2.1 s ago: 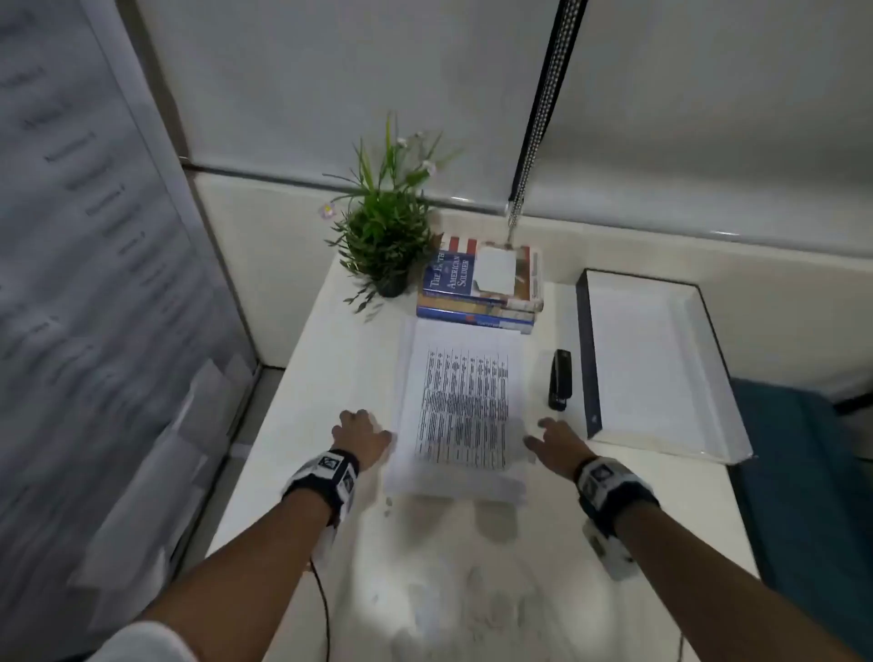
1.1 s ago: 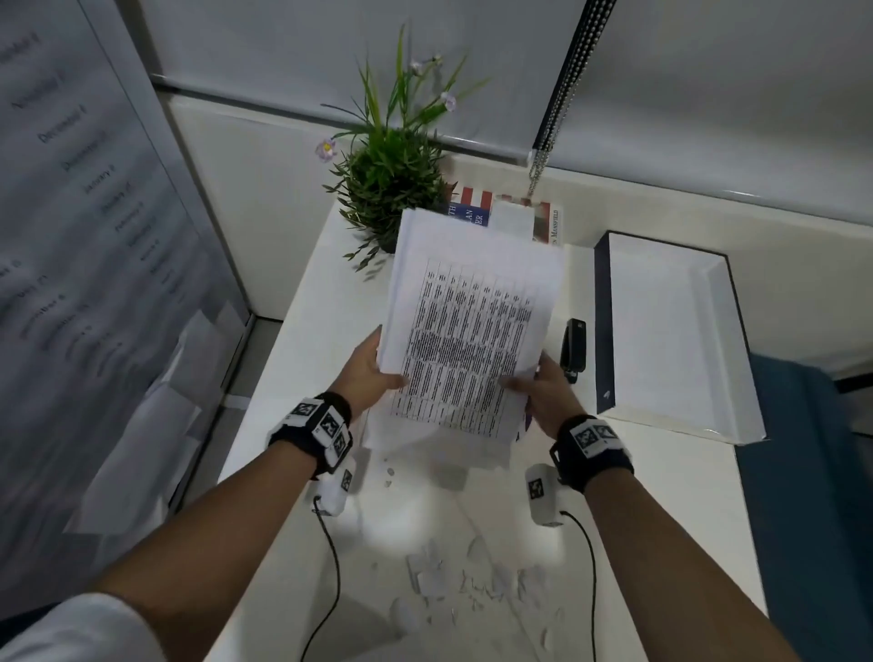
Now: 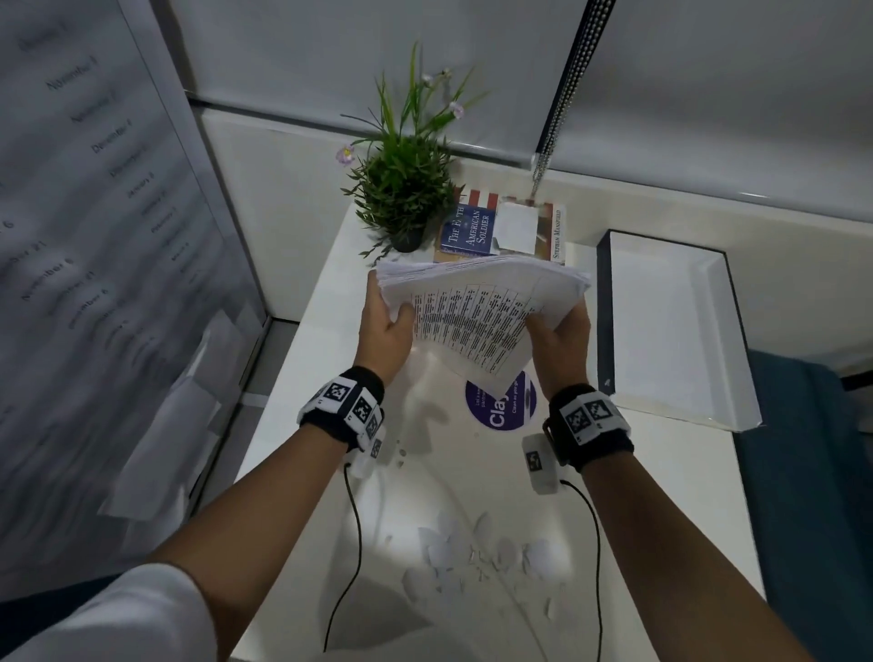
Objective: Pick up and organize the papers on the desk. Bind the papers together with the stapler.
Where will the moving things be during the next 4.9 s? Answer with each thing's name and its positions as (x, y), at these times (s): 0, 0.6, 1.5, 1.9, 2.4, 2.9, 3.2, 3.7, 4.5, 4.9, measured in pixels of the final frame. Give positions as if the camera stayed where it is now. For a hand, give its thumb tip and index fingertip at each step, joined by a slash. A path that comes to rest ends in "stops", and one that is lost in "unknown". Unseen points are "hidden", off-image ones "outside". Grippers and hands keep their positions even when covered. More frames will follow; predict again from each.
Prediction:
stack of printed papers: (477, 314) (474, 316) (436, 352) (422, 399) (424, 402) (408, 402) stops
black stapler: (578, 336) (578, 336) (578, 336) (568, 338) (532, 313) (402, 268) (399, 268) (399, 272) (405, 267) (412, 267)
left hand: (404, 305)/(393, 270) (410, 311)/(397, 272) (389, 310)/(389, 279) (379, 357)/(378, 337) (381, 328)/(376, 328) (382, 322)/(380, 318) (376, 323)/(378, 317) (376, 318)/(380, 303) (388, 316)/(381, 315) (400, 336)/(395, 333)
right hand: (525, 312)/(536, 287) (522, 328)/(540, 292) (500, 334)/(498, 304) (563, 323)/(588, 321) (528, 313)/(542, 305) (399, 256)/(408, 254) (393, 255)/(404, 256) (383, 255)/(404, 256) (396, 241)/(400, 256) (408, 245)/(407, 257)

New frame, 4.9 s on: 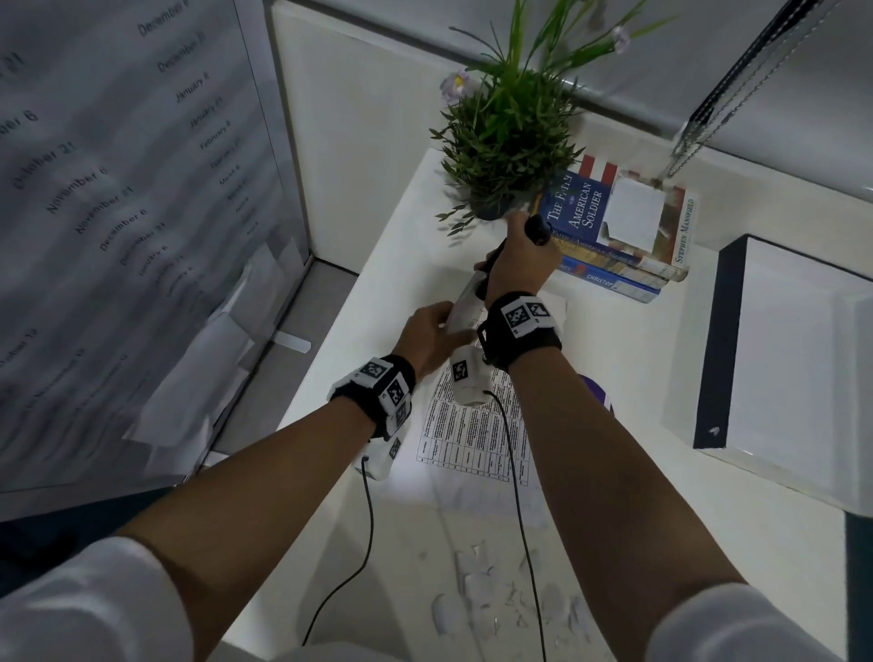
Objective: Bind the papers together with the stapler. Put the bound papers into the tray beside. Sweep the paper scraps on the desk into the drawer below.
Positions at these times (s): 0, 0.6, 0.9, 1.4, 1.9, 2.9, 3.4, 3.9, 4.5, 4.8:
stack of printed papers: (467, 412) (482, 385) (487, 384) (505, 360) (727, 333) (800, 367) (795, 375) stops
black stapler: (513, 251) (615, 306) (651, 353) (659, 356) stops
left hand: (474, 329)/(466, 322) (454, 342)/(447, 315) (450, 350)/(449, 324) (468, 323)/(467, 286) (661, 374)/(643, 334) (758, 397)/(742, 361) unknown
right hand: (509, 220)/(504, 235) (604, 301)/(640, 278) (658, 321)/(668, 334) (551, 383)/(576, 361) (775, 424)/(776, 393) (857, 423)/outside unknown

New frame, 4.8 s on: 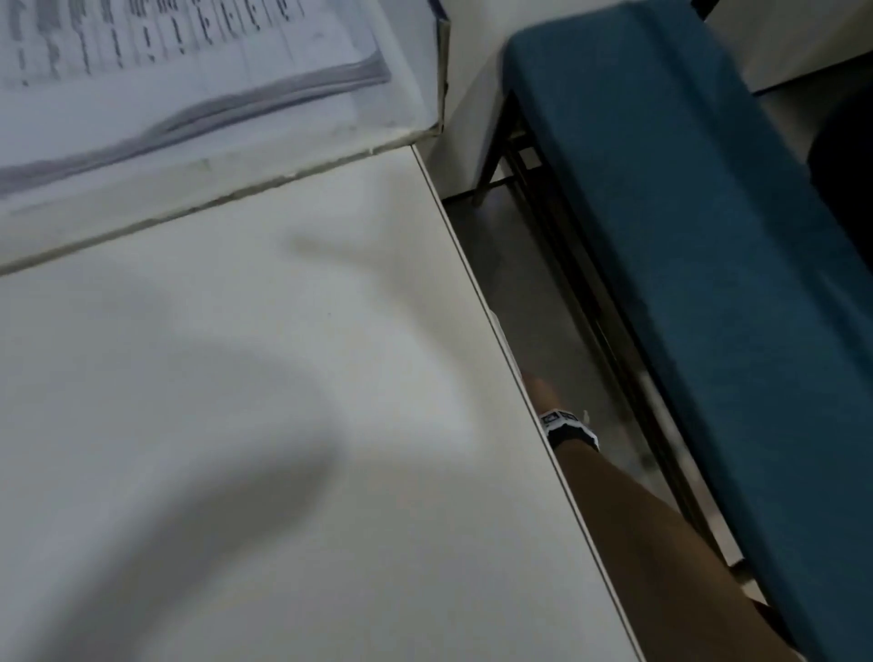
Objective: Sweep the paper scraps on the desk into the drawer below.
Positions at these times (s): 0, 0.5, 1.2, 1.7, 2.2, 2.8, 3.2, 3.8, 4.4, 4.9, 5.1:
pile of white paper scraps: outside outside outside outside outside outside (70, 607) (228, 582) stops
white drawer bin: hidden hidden (603, 360) (602, 316) (602, 298) (588, 319) (569, 324) (588, 340) (614, 354) (606, 355) (603, 354)

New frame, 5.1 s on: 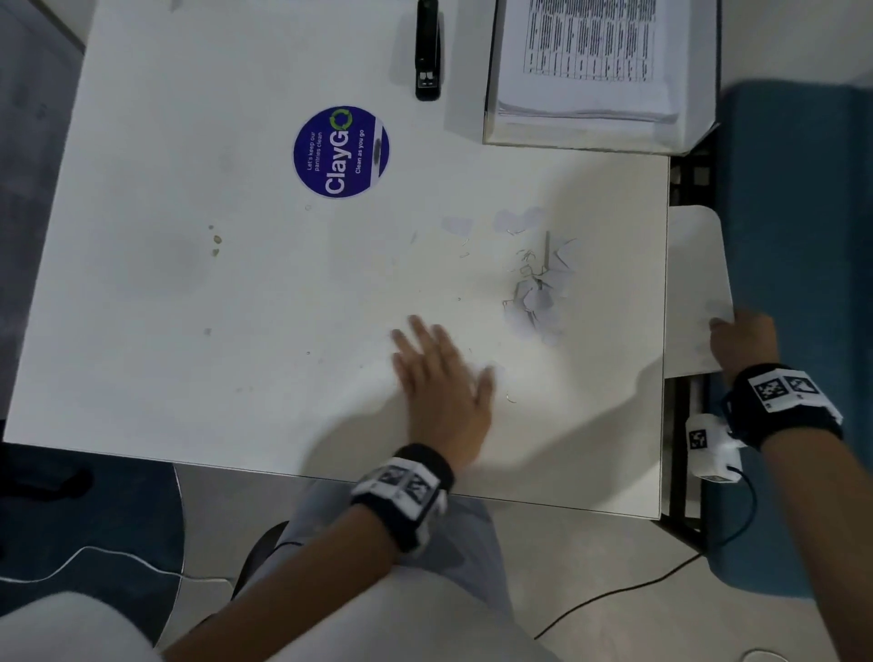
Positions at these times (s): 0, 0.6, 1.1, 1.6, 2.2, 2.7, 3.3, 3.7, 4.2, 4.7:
pile of white paper scraps: (539, 283) (561, 242) (552, 250) (555, 249) (593, 232) (608, 223) (585, 278) (605, 291) (663, 275) hidden
white drawer bin: (697, 291) (698, 287) (698, 296) (697, 298) (692, 282) (694, 282) (693, 274) stops
left hand: (485, 366)/(431, 330) (578, 295)/(547, 243) (518, 441)/(559, 433) (538, 300)/(567, 264) (632, 288)/(580, 249) (632, 240)/(586, 198) (721, 313)/(723, 266) (525, 288)/(510, 258) (711, 328)/(661, 272) (631, 271)/(614, 241)
right hand: (719, 324)/(711, 316) (720, 318)/(710, 309) (734, 326)/(724, 319) (730, 328)/(719, 321) (723, 313)/(709, 307) (739, 315)/(721, 316) (738, 307)/(718, 312) (739, 305)/(720, 299) (742, 305)/(727, 303) (746, 302)/(728, 300)

